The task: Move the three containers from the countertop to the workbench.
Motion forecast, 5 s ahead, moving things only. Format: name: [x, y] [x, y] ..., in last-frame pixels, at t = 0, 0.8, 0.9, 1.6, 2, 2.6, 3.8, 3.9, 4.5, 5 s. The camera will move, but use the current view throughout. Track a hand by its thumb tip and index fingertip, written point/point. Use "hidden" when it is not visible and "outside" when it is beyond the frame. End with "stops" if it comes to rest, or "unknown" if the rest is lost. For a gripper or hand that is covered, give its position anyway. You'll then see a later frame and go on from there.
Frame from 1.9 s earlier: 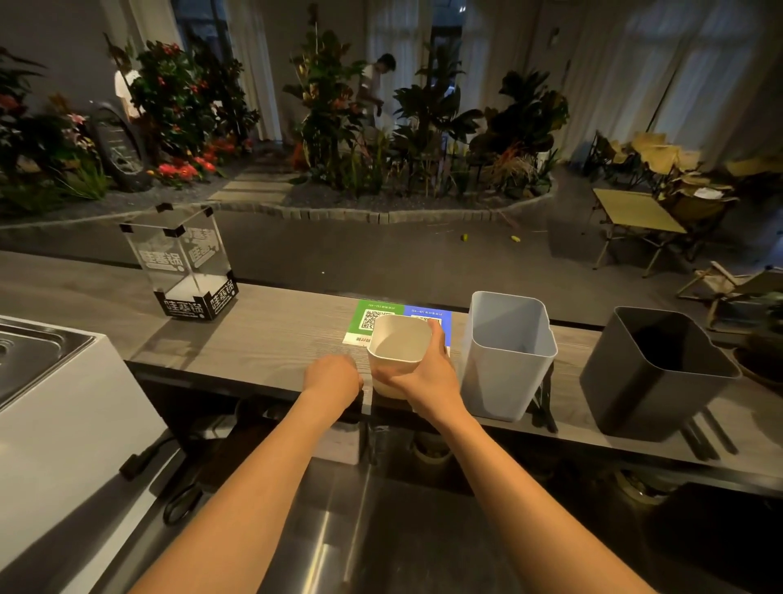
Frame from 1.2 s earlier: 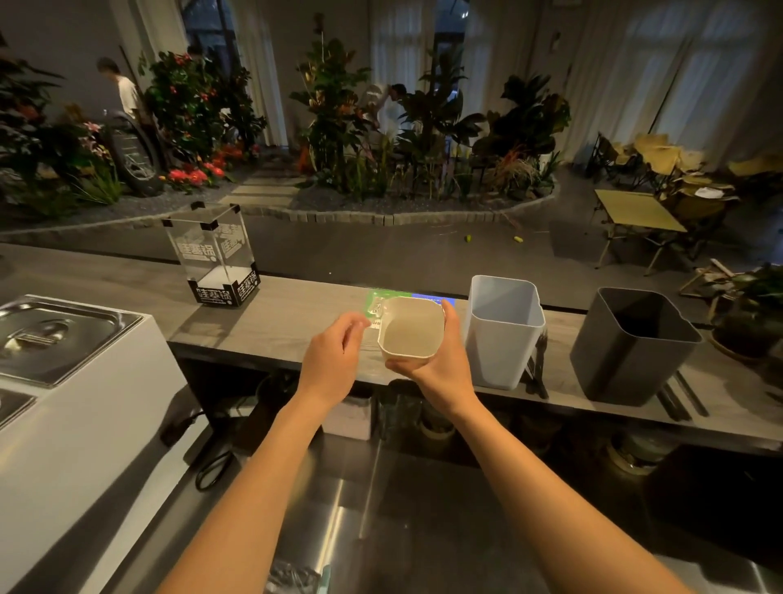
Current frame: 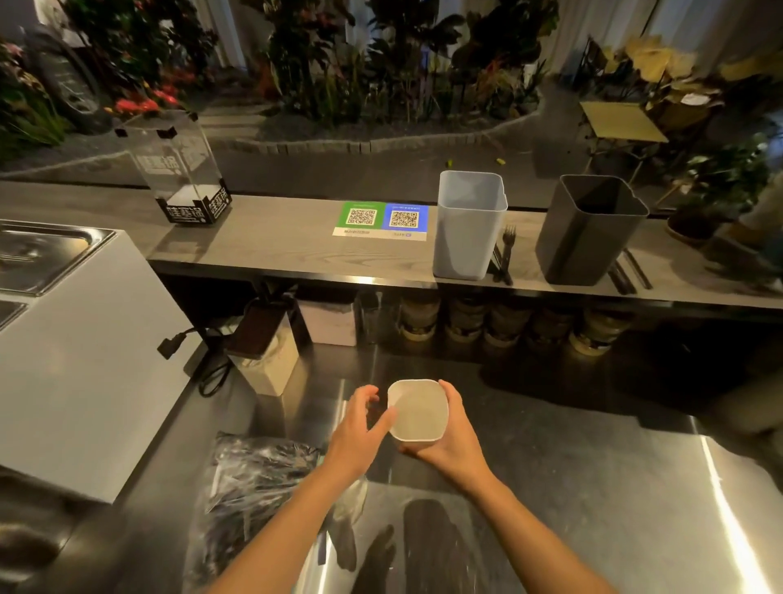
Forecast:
small cream container: [417, 412] [427, 483] stops
blue-grey container: [469, 224] [469, 224] [469, 224] [469, 224] [468, 221] [462, 222] [397, 404] [394, 408] [414, 403] [486, 411]
a few black forks: [504, 255] [504, 255] [504, 255] [504, 255] [509, 242] [497, 233] [434, 347] [425, 354] [513, 481] [513, 481]
left hand: [393, 405]/[384, 393] [420, 470]/[414, 458] [420, 467]/[409, 448] [467, 260]/[428, 228] [489, 250]/[429, 203] [487, 250]/[432, 213] [422, 457]/[356, 391] [419, 458]/[351, 396] [437, 463]/[374, 393] [473, 405]/[457, 377]
right hand: [393, 447]/[431, 379] [412, 515]/[443, 443] [417, 496]/[446, 441] [501, 244]/[502, 242] [501, 261]/[505, 259] [505, 266]/[524, 234] [431, 369]/[419, 369] [417, 375]/[408, 376] [434, 396]/[454, 355] [520, 390]/[514, 363]

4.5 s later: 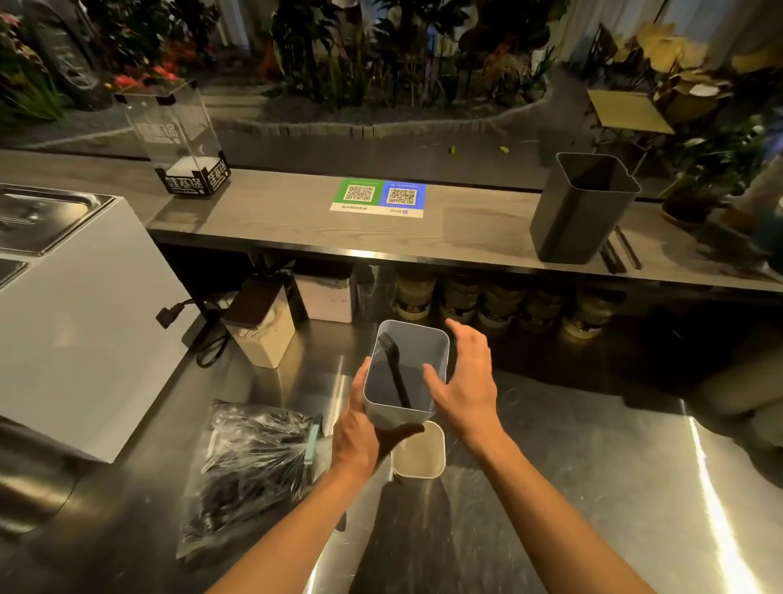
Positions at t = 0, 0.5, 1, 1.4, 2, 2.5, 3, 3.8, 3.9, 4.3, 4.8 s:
blue-grey container: [405, 372] [476, 381] [493, 434] [499, 448] stops
dark grey container: [582, 208] [582, 208] [582, 208] [582, 208] [582, 208] [587, 199] [588, 196] [562, 265] [547, 293] [525, 366] [520, 367]
a few black knives: [619, 251] [619, 251] [619, 251] [619, 251] [619, 251] [616, 227] [613, 242] [606, 275] [597, 284] [588, 317] [523, 332]
left hand: [424, 425]/[366, 360] [459, 369]/[446, 346] [475, 430]/[471, 386] [498, 420]/[481, 387] [607, 252]/[558, 209] [607, 229]/[551, 185] [609, 225]/[551, 190] [571, 315]/[518, 249] [559, 342]/[502, 275] [520, 389]/[499, 345] [515, 401]/[487, 346]
right hand: [423, 362]/[443, 324] [506, 359]/[502, 335] [520, 418]/[514, 397] [522, 418]/[529, 400] [641, 238]/[647, 231] [607, 242]/[625, 238] [595, 242]/[594, 235] [603, 280]/[587, 294] [597, 303]/[580, 314] [587, 336]/[570, 337] [527, 350]/[524, 357]

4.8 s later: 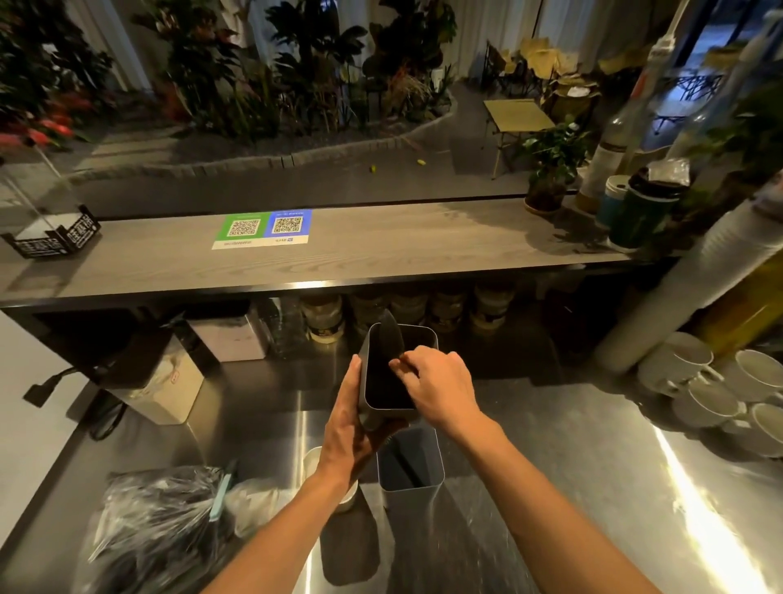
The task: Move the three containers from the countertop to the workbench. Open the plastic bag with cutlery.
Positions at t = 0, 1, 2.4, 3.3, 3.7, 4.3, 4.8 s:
dark grey container: [395, 374] [496, 389] [496, 438] stops
a few black knives: [393, 339] [473, 373] hidden hidden hidden hidden hidden
light blue bag clip: [221, 494] [221, 494] [221, 494] [221, 494] [227, 478] [199, 477] [208, 477]
left hand: [393, 408]/[361, 360] [483, 388]/[466, 345] [356, 390]/[355, 381] [183, 476]/[189, 477] [197, 486]/[197, 490] [190, 473]/[190, 487] [201, 483]/[208, 484]
right hand: [394, 356]/[397, 363] [531, 375]/[519, 349] [393, 383]/[391, 371] [222, 483]/[224, 472] [217, 509]/[233, 494] [200, 487]/[202, 480] [198, 449]/[202, 472]

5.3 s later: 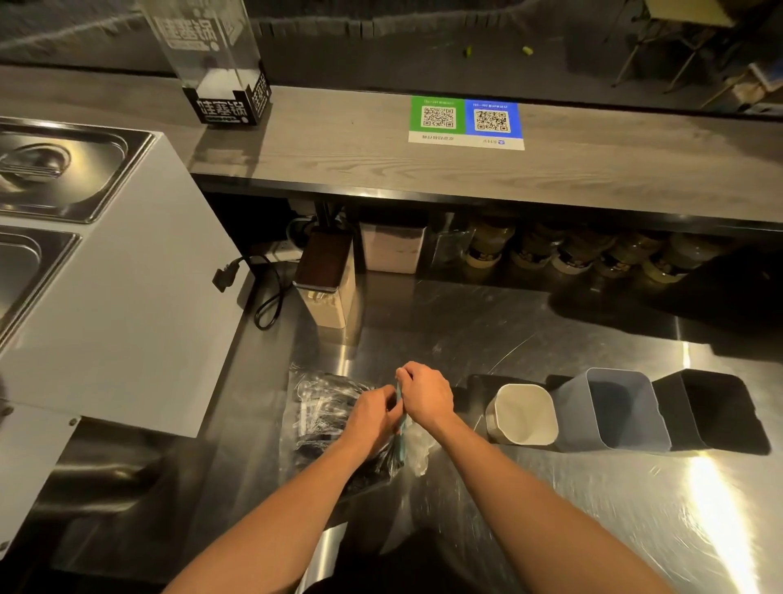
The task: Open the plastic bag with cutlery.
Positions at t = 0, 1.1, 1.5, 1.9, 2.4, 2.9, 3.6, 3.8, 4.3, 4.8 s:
light blue bag clip: [399, 394] [446, 399] [437, 339] [419, 340] [415, 329] [408, 322] [392, 332] stops
clear plastic bag of black cutlery: [334, 426] [334, 426] [334, 426] [334, 426] [334, 426] [334, 426] [345, 435] [341, 441] [336, 450] [340, 448]
left hand: [401, 400]/[392, 414] [431, 380]/[424, 392] [431, 356]/[435, 364] [414, 354]/[412, 364] [408, 337]/[406, 341] [389, 343]/[383, 332] [396, 421]/[392, 397] [393, 457]/[392, 403] [367, 477]/[373, 471] [361, 479]/[372, 478]
right hand: [405, 368]/[401, 385] [454, 350]/[443, 348] [450, 321]/[442, 318] [422, 330]/[425, 324] [422, 318]/[427, 319] [427, 335]/[431, 330] [409, 423]/[422, 455] [408, 447]/[425, 454] [409, 476]/[418, 462] [410, 448]/[426, 446]

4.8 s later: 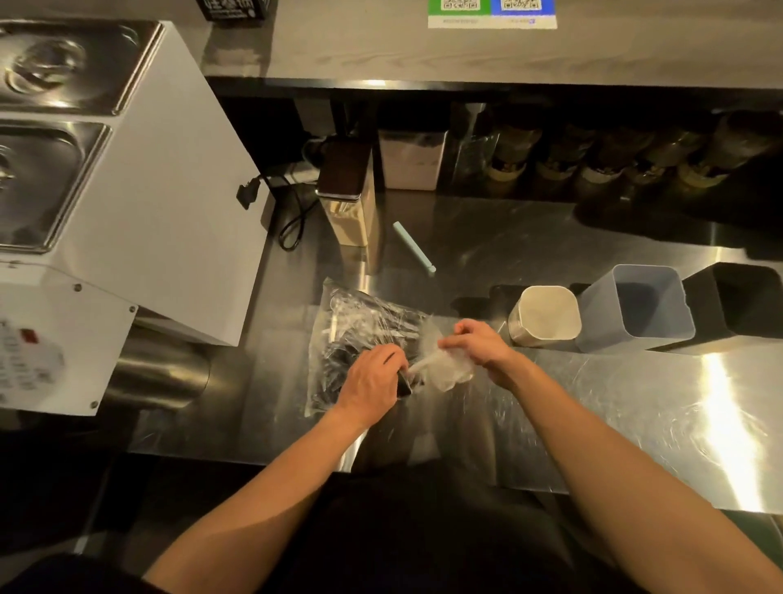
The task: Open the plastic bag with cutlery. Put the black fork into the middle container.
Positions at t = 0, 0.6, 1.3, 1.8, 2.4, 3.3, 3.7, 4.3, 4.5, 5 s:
clear plastic bag of black cutlery: [371, 348] [389, 351] [394, 354] [381, 352] [382, 351] [382, 345] stops
left hand: [393, 369]/[403, 370] [409, 386]/[417, 381] [466, 376]/[459, 341] [404, 348]/[408, 320] [408, 365]/[421, 356] [400, 360]/[389, 316] [394, 359]/[400, 329] [391, 366]/[391, 320] [387, 361]/[388, 310] [392, 365]/[397, 319]
right hand: [437, 344]/[452, 340] [463, 309]/[471, 287] [465, 324]/[472, 293] [440, 363]/[437, 342] [451, 344]/[447, 322] [444, 369]/[426, 330] [400, 362]/[401, 326] [395, 357]/[394, 323] [411, 343]/[407, 330] [406, 361]/[404, 331]

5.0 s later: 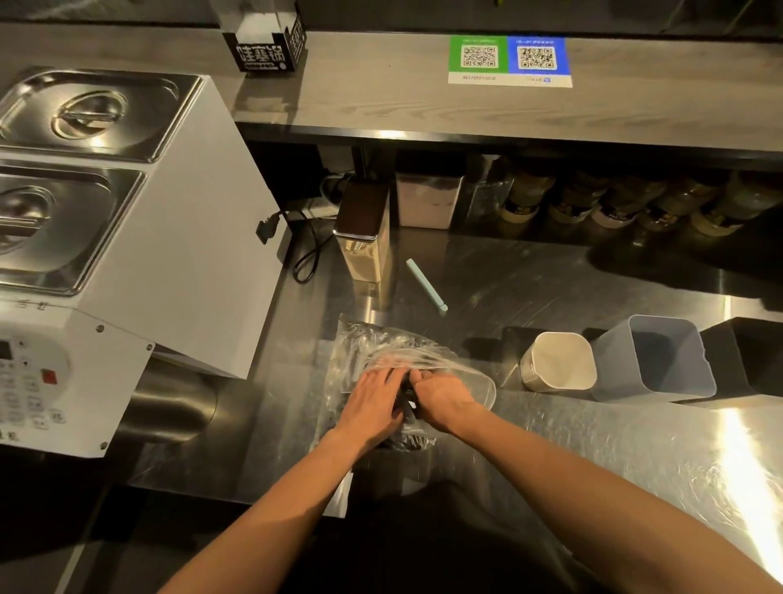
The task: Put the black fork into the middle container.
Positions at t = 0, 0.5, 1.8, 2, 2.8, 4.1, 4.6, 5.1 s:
large bundle of black forks: hidden hidden [421, 389] [419, 393] [428, 391] [509, 384] [523, 369] [541, 346]
left hand: [402, 407]/[409, 360] [406, 403]/[409, 360] [408, 399]/[410, 362] [410, 406]/[412, 369] [405, 406]/[414, 364] [436, 345]/[445, 336] [479, 313]/[470, 310] [563, 331]/[572, 338]
right hand: [416, 402]/[415, 371] [412, 399]/[412, 373] [419, 402]/[413, 394] [411, 407]/[406, 392] [437, 418]/[438, 393] [503, 399]/[508, 401] [505, 377]/[521, 385] [542, 373]/[552, 376]

